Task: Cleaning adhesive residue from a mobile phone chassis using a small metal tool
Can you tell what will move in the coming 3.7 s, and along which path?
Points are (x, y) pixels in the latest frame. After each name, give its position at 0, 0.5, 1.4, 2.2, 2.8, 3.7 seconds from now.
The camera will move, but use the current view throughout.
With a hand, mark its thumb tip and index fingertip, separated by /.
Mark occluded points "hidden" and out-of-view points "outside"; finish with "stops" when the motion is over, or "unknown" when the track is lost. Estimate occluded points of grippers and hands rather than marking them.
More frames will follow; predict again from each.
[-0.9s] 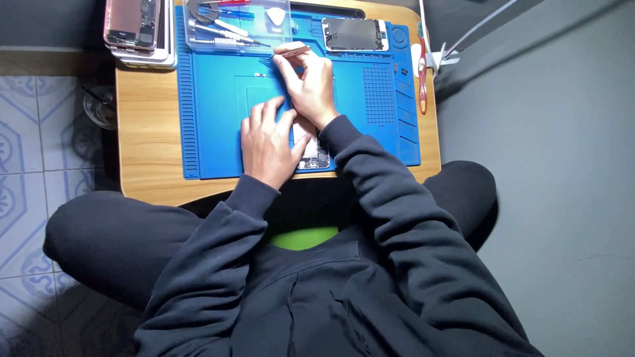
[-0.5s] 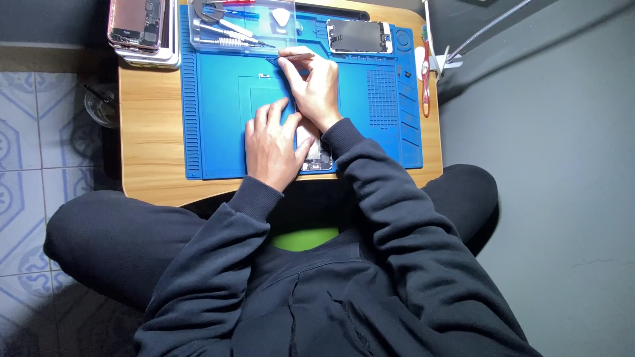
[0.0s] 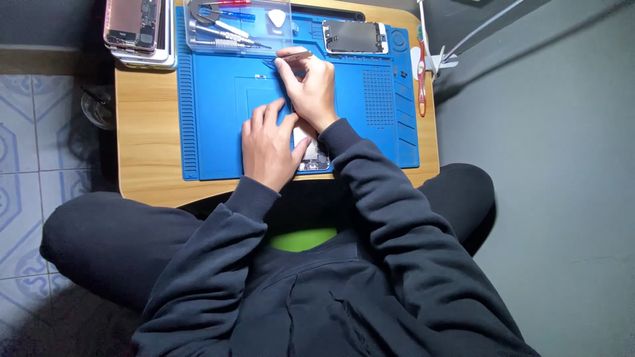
metal tweezers: (295, 56) (296, 59) (399, 85) (392, 74) (394, 72) (390, 76)
right hand: (278, 63)/(277, 54) (282, 65)/(280, 59) (400, 90)/(391, 80) (395, 85)/(397, 70) (395, 88)/(397, 73) (393, 90)/(393, 76)

